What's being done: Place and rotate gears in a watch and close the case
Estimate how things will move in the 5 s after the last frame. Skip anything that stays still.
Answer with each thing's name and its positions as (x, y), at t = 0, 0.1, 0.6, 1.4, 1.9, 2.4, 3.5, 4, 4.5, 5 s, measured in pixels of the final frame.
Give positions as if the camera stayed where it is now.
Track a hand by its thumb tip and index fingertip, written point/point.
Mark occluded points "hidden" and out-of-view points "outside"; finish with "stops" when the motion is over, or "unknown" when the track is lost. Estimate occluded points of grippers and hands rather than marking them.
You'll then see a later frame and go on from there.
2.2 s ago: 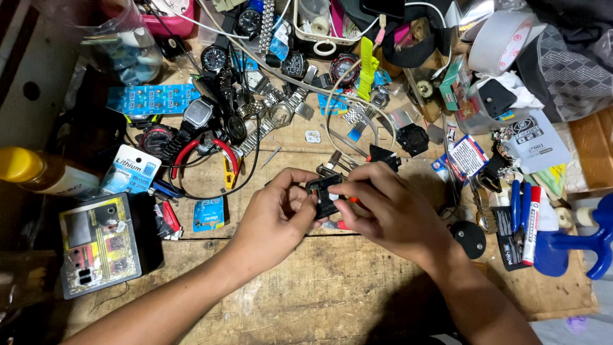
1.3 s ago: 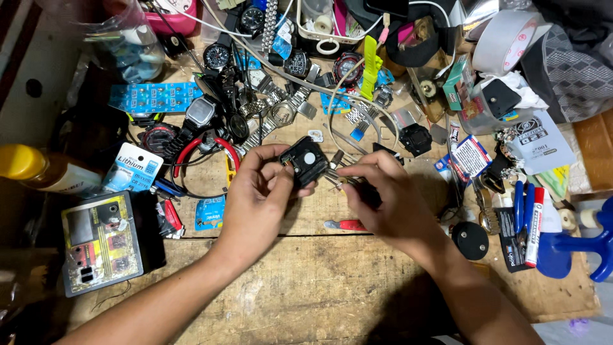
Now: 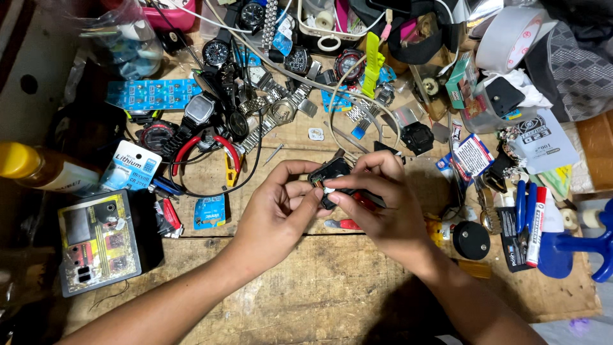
black clock movement case: (329, 179) (328, 179) (330, 179) (331, 179) (324, 172) (311, 163) (321, 177) stops
larger white plastic gear: hidden hidden hidden (341, 177) (330, 168) (315, 160) (329, 177) hidden hidden hidden
small white plastic gear: (329, 190) (328, 190) (330, 189) (329, 188) (320, 178) (306, 168) (320, 184) (324, 187) stops
left hand: (320, 193)/(321, 173) (321, 193)/(321, 173) (321, 193)/(322, 173) (321, 195)/(319, 173) (310, 184)/(309, 165) (302, 171)/(294, 156) (318, 189)/(313, 168) (320, 191)/(316, 172) stops
right hand: (336, 197)/(329, 183) (338, 195)/(328, 184) (338, 196)/(328, 180) (337, 193)/(339, 187) (357, 181)/(354, 175) (342, 193)/(337, 179) (338, 193)/(338, 181) (332, 190)/(334, 184) (336, 193)/(334, 183) (336, 194)/(334, 182)

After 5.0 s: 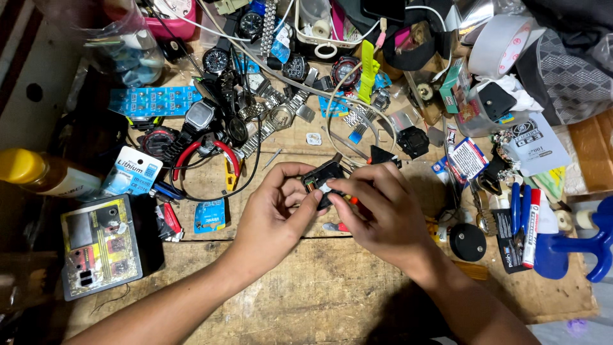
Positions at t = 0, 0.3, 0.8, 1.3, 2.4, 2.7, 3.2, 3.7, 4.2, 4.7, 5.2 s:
left hand: (319, 194)/(315, 175) (319, 197)/(314, 172) (326, 206)/(315, 170) (325, 203)/(317, 160) (328, 208)/(322, 162) stops
right hand: (333, 196)/(332, 185) (337, 195)/(334, 183) (341, 193)/(338, 171) (342, 191)/(340, 177) (344, 192)/(343, 178) (344, 192)/(343, 175) (345, 192)/(345, 172) (344, 191)/(344, 171) (345, 192)/(342, 174) (345, 193)/(346, 178) (344, 192)/(347, 177)

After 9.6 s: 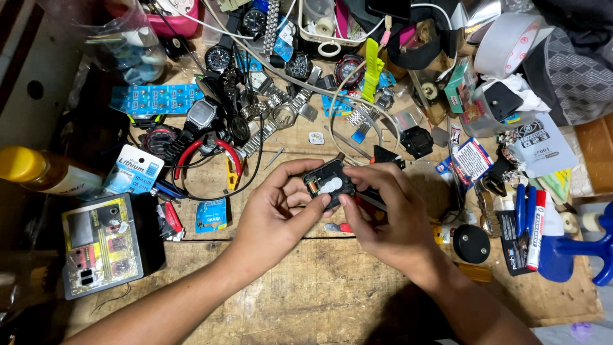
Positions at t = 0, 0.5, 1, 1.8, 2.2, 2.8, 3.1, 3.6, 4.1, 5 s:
right hand: (345, 197)/(348, 170) (345, 197)/(348, 170) (344, 198)/(348, 170) (345, 198)/(347, 171) (342, 198)/(340, 181) (339, 195)/(340, 189) (339, 197)/(339, 187) (338, 198)/(335, 188) (337, 201)/(336, 187) (346, 197)/(350, 184)

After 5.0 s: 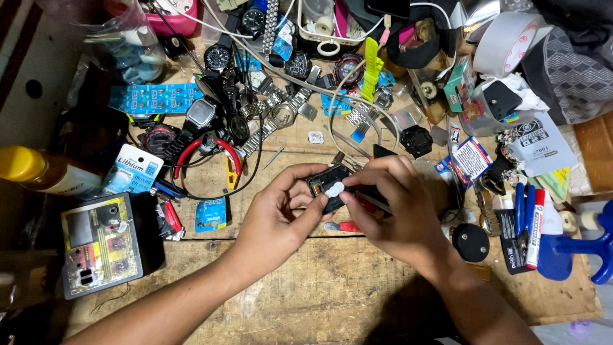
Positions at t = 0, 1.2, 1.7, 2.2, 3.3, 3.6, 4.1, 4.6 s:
right hand: (345, 196)/(349, 182) (346, 202)/(344, 191) (383, 180)/(367, 193) (339, 199)/(345, 186) (347, 208)/(347, 206) (353, 194)/(345, 178) (346, 194)/(335, 178) (343, 196)/(332, 180)

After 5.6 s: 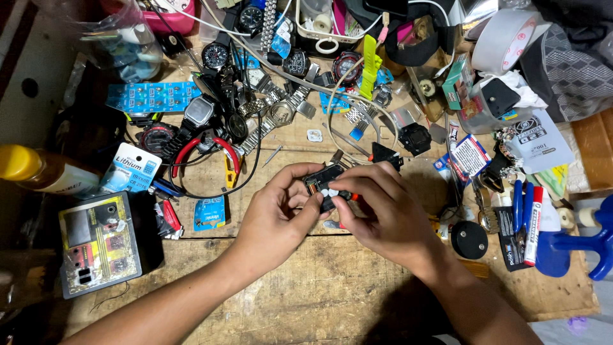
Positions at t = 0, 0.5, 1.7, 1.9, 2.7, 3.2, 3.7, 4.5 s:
black clock movement case: (325, 186) (328, 188) (325, 188) (324, 187) (325, 187) (326, 188) (331, 191) (334, 194)
left hand: (323, 198)/(326, 173) (322, 197)/(325, 172) (320, 196)/(322, 174) (318, 196)/(323, 174) (314, 193)/(324, 171) (313, 187)/(322, 169) (313, 190)/(333, 178) (317, 194)/(334, 179)
right hand: (335, 200)/(334, 187) (361, 189)/(344, 187) (351, 196)/(341, 185) (345, 198)/(336, 183) (350, 194)/(349, 178) (350, 190)/(347, 174) (358, 186)/(356, 172) (362, 188)/(362, 172)

